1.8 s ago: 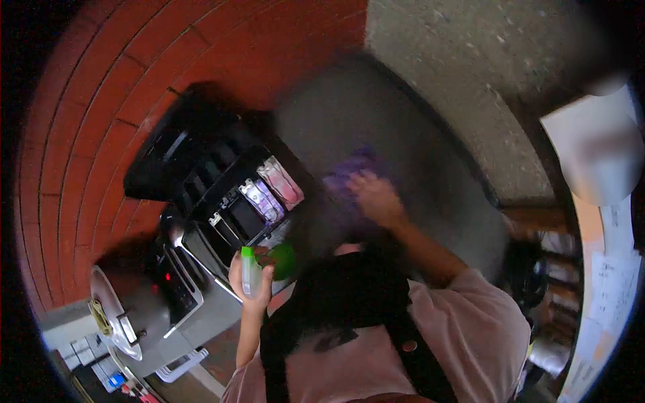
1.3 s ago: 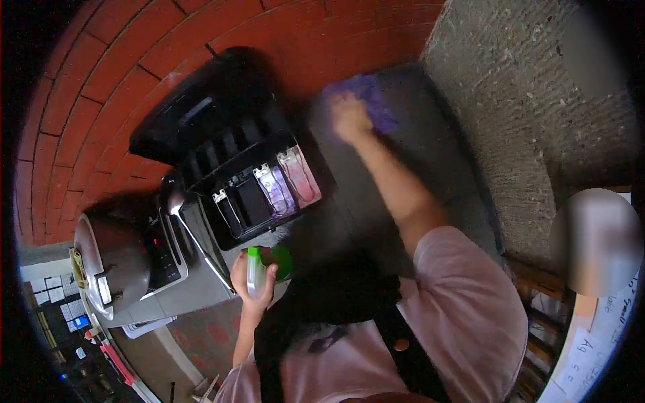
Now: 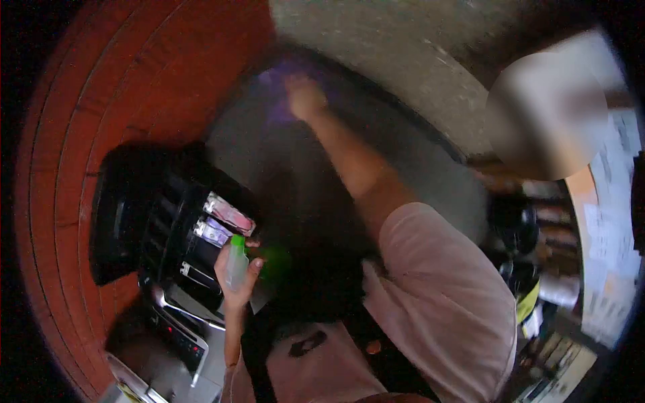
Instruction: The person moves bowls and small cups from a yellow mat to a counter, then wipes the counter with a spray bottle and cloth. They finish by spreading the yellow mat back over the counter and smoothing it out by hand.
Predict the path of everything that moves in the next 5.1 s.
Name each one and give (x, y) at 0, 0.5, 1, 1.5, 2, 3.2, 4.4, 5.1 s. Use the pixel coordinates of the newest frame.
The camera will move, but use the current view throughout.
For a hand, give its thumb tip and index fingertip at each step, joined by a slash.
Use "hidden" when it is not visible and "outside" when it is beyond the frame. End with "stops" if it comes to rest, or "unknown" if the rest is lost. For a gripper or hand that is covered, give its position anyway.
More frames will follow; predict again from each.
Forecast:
purple cloth: (289, 91) (444, 176) (415, 234) (375, 164) (442, 258) (455, 293) (472, 301) (472, 301)
green spray bottle: (258, 264) (264, 279) (281, 270) (303, 270) (314, 273) (439, 308) (481, 291) (481, 291)
yellow mat: hidden (517, 314) (517, 314) (517, 314) (517, 314) (517, 314) (504, 355) (399, 395)
left hand: (261, 255)/(249, 241) (268, 278)/(258, 256) (294, 274)/(290, 249) (318, 273)/(316, 249) (329, 279)/(330, 262) (460, 312)/(469, 303) (484, 354)/(491, 354) (410, 391)/(412, 390)
right hand: (293, 92)/(288, 78) (427, 171)/(435, 164) (416, 256)/(422, 242) (371, 182)/(374, 164) (430, 256)/(450, 247) (471, 312)/(474, 307) (507, 361)/(506, 361) (418, 401)/(416, 401)

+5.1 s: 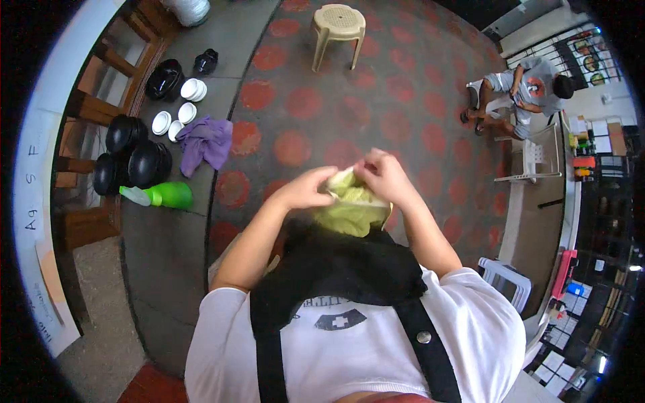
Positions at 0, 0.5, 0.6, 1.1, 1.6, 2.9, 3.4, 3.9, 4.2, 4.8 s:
yellow mat: (352, 205) (384, 142) (388, 139) (366, 96) (456, 135) (151, 372) (155, 366) (173, 325) (177, 304) (169, 319)
left hand: (333, 196)/(340, 182) (363, 119)/(362, 111) (389, 116)/(380, 107) (250, 88)/(248, 78) (426, 139)/(415, 90) outside outside (177, 368)/(177, 366) (168, 354)/(171, 358) (152, 367)/(158, 369)
right hand: (360, 167)/(363, 165) (420, 129)/(417, 117) (419, 120)/(415, 110) (450, 42)/(447, 40) (429, 114)/(429, 109) (63, 317)/(55, 309) (140, 318)/(140, 334) (141, 271)/(139, 271) (127, 248)/(125, 243) (116, 255)/(116, 248)

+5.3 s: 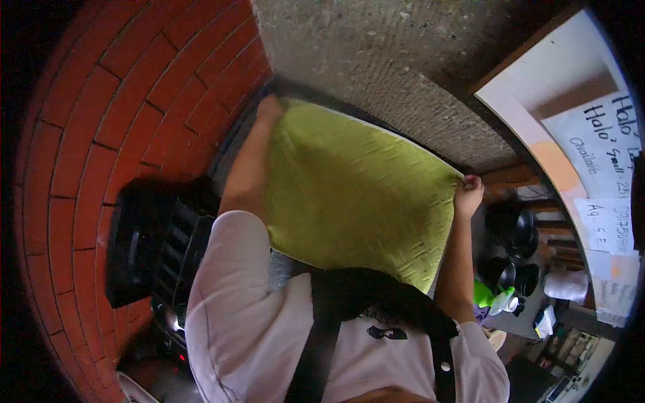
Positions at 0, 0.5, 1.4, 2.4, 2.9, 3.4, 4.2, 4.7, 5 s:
yellow mat: (358, 191) (344, 177) (332, 177) (328, 165) (330, 166) (328, 165) stops
left hand: (284, 97)/(272, 96) (277, 68)/(270, 64) (216, 149)/(214, 143) (272, 80)/(270, 73) (275, 79)/(271, 70) (277, 76)/(269, 71) (242, 159)/(227, 152) (206, 172)/(206, 172) (204, 171)/(205, 171)
right hand: (466, 178)/(469, 176) (454, 163)/(458, 163) (395, 238)/(407, 218) (439, 159)/(451, 154) (446, 159)/(452, 161) (445, 161)/(444, 168) (367, 171)/(370, 148) (326, 213)/(318, 189) (305, 235)/(294, 214)

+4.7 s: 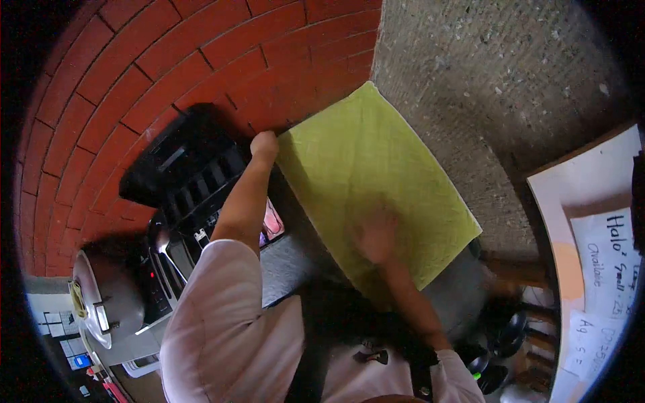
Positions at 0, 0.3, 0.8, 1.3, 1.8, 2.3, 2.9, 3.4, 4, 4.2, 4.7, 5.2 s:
yellow mat: (373, 186) (374, 188) (381, 200) (392, 198) (388, 189) (384, 183) (378, 189) (385, 186) (385, 179) (387, 182) (392, 187) (401, 196)
left hand: (271, 138)/(271, 138) (269, 136)/(269, 137) (334, 135)/(331, 123) (374, 157)/(374, 135) (374, 113)/(373, 94) (362, 106)/(373, 97) (348, 111)/(345, 108) (367, 116)/(370, 101) (339, 105)/(337, 104) (353, 104)/(351, 102) (400, 145)/(403, 124) (423, 217)/(430, 199)
right hand: (357, 226)/(360, 203) (328, 236)/(329, 213) (387, 254)/(402, 236) (390, 247)/(402, 226) (445, 212)/(455, 199) (446, 213)/(455, 198) (446, 214)/(455, 199) (445, 213)/(455, 197) (445, 213)/(454, 197) (445, 214)/(455, 198) (454, 227)/(465, 214) (423, 222)/(442, 208)

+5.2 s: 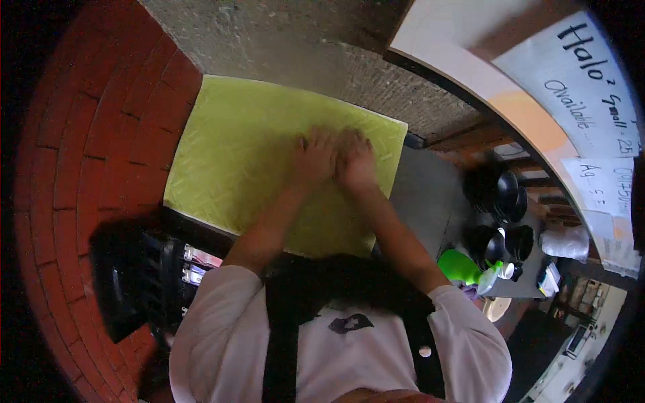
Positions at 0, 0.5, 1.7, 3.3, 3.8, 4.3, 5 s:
purple cloth: (472, 294) (472, 294) (466, 272) (531, 261) (531, 261) hidden hidden
green spray bottle: (468, 270) (468, 270) (491, 301) (537, 255) (537, 255) (537, 255) hidden
yellow mat: (285, 161) (312, 186) (411, 282) hidden hidden hidden hidden
left hand: (336, 153)/(331, 131) (279, 176)/(267, 156) (472, 285)/(478, 262) (546, 298)/(545, 293) (522, 349)/(523, 348) (532, 349)/(531, 348) (553, 301)/(551, 298)
right hand: (339, 158)/(346, 132) (325, 202)/(332, 176) (467, 303)/(473, 296) (431, 389)/(427, 388) outside outside (582, 365)/(583, 365)

